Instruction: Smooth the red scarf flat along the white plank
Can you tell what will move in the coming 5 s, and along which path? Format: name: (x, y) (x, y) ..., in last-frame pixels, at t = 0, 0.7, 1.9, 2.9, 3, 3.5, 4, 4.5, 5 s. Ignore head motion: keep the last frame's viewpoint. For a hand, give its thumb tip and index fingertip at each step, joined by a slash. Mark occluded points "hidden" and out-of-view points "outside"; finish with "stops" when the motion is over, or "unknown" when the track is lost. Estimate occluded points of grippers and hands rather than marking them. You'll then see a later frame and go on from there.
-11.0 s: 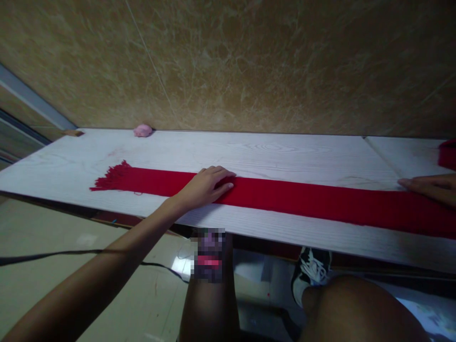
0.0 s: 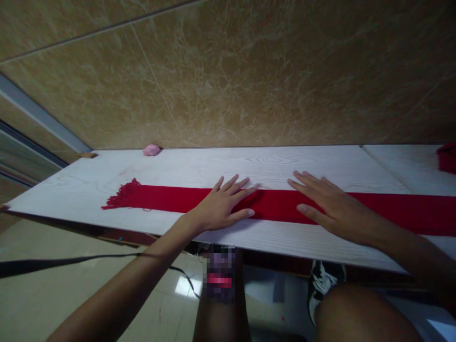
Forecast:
left hand: (252, 214)/(255, 188) (264, 222)/(267, 196) stops
right hand: (296, 207)/(286, 184) (268, 218)/(263, 189) stops

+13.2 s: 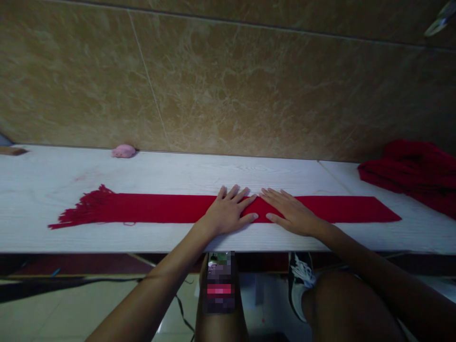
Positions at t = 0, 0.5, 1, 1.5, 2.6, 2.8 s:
left hand: (257, 217)/(255, 196) (260, 216)/(254, 195) (282, 186)/(281, 177) (277, 190)/(278, 181) (273, 185)/(265, 187) (274, 185)/(262, 188)

